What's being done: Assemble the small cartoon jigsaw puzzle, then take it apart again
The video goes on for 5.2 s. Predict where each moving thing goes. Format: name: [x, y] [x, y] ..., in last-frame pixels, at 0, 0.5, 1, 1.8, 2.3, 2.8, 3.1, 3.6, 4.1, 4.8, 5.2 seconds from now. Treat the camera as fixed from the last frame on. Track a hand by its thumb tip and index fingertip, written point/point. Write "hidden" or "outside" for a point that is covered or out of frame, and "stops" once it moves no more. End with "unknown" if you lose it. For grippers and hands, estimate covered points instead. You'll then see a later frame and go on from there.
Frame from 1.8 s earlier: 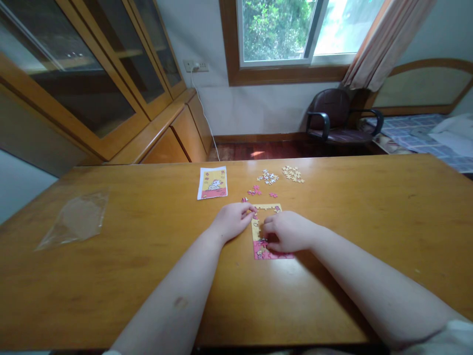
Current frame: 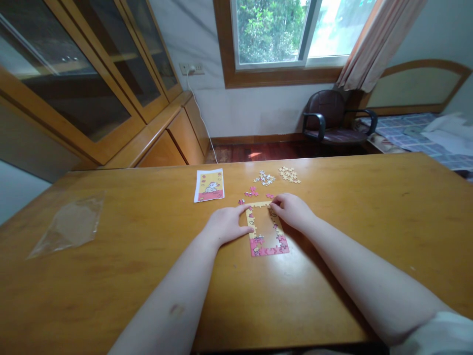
pink puzzle piece with dark markings: [248, 193] [248, 193] [248, 193] [248, 192] [247, 193] [251, 206] [263, 231] stops
left hand: [253, 229]/[250, 206] [241, 210]/[238, 198] [237, 205]/[239, 198] [248, 196]/[247, 193] [248, 198]/[245, 197] [251, 207]/[248, 207] [265, 234]/[254, 230] [265, 246]/[259, 240] [258, 238]/[257, 230] [254, 240]/[258, 239] [254, 241]/[260, 239]
right hand: [272, 204]/[274, 208] [275, 198]/[269, 197] [275, 195]/[272, 194] [276, 194]/[274, 193] [276, 193]/[273, 193] [269, 210]/[262, 205] [270, 236]/[266, 234] [269, 247]/[264, 243] [270, 243]/[264, 239] [269, 238]/[265, 238] [268, 239]/[265, 238]

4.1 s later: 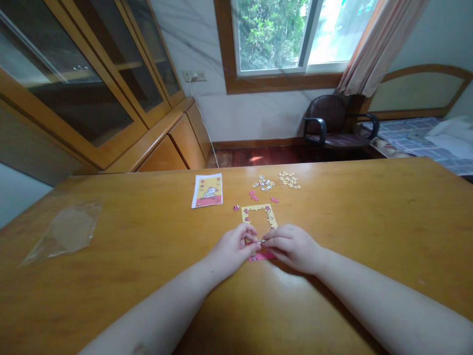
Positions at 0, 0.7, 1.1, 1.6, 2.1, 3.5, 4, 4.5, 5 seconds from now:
pink puzzle piece with black and white edge: [236, 208] [236, 208] [236, 208] [236, 208] [236, 208] hidden [232, 219] [231, 221] [231, 224]
left hand: [256, 246]/[255, 237] [252, 248]/[257, 247] [252, 250]/[258, 247] [252, 249]/[258, 248] [252, 249]/[258, 247] [237, 222]/[237, 209] [232, 222]/[232, 221] [231, 224]/[231, 220] [230, 225]/[227, 224]
right hand: [268, 252]/[263, 248] [267, 246]/[264, 247] [267, 247]/[263, 246] [269, 249]/[264, 247] [271, 250]/[264, 246] [278, 227]/[273, 227] stops

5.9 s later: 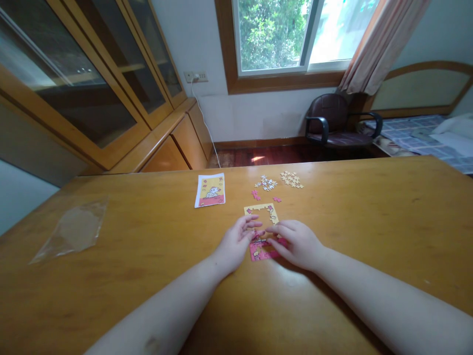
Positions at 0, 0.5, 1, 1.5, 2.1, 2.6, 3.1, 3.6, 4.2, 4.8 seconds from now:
pink puzzle piece with black and white edge: [259, 234] [263, 241] [272, 239] stops
left hand: [255, 231]/[256, 220] [263, 243]/[265, 218] [263, 252]/[269, 243] [264, 255]/[269, 245] [264, 255]/[270, 244] [264, 256]/[270, 244] [264, 256]/[271, 245] [264, 256]/[265, 230] [264, 256]/[257, 219] [265, 256]/[257, 220]
right hand: [271, 241]/[267, 235] [268, 249]/[265, 244] [281, 242]/[279, 240] [281, 243]/[281, 243] [280, 244]/[280, 243] [279, 242]/[277, 241] [279, 242]/[277, 242] [275, 243]/[273, 243] [282, 215]/[281, 212] [257, 197]/[261, 197]

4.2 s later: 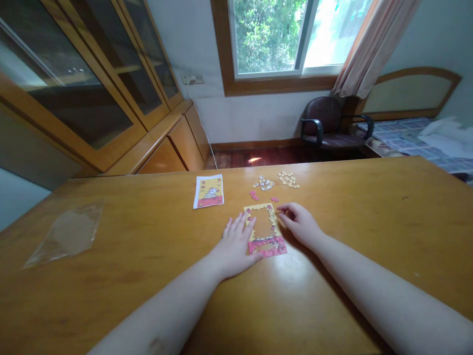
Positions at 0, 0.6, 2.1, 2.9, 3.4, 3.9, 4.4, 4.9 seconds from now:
pink puzzle piece: [256, 198] [256, 199] [268, 198] [256, 230] [257, 229] [258, 243] stops
right hand: [280, 215]/[279, 211] [255, 197]/[259, 197] [268, 200]/[268, 200] [261, 230]/[262, 229] [266, 236]/[260, 235] [265, 250]/[260, 249] stops

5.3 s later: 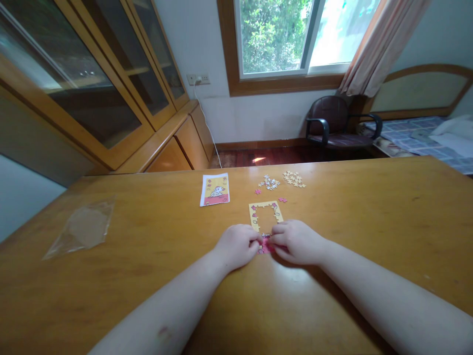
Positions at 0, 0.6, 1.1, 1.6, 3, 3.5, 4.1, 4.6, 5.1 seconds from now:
pink puzzle piece: [283, 200] [283, 200] [284, 200] [290, 215] [273, 234] [273, 234] [279, 238] stops
left hand: [255, 242]/[262, 246] [256, 245]/[264, 249] [265, 248]/[261, 217] [264, 247]/[257, 215] [263, 245]/[255, 214] [263, 245]/[256, 215] [267, 255]/[275, 238] [264, 243]/[270, 230] [257, 231]/[263, 226]
right hand: [274, 247]/[274, 248] [274, 249]/[276, 252] [283, 211]/[280, 199] [295, 214]/[291, 219] [279, 237]/[276, 239] [278, 236]/[273, 237] [289, 239]/[280, 241] [281, 224]/[276, 226] [259, 191]/[258, 189]

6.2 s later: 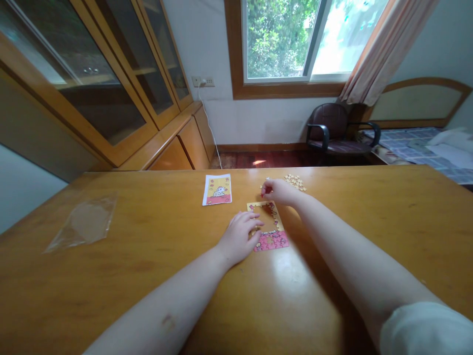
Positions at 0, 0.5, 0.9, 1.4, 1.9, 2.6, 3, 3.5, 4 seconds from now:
pink puzzle piece: [263, 194] [275, 235] [279, 231] [275, 236] [271, 238] stops
left hand: [258, 231]/[263, 227] [258, 233]/[263, 227] [258, 233]/[263, 227] [263, 245]/[265, 237] [263, 245]/[265, 237] [266, 246]/[269, 243] [265, 246]/[268, 234] [264, 247]/[256, 213] [264, 247]/[257, 215]
right hand: [266, 198]/[263, 198] [279, 237]/[277, 238] [283, 234]/[278, 236] [279, 240]/[276, 242] [275, 245]/[270, 246] [275, 245]/[270, 246] [277, 241]/[271, 240] [278, 231]/[274, 208] [278, 230]/[273, 210]

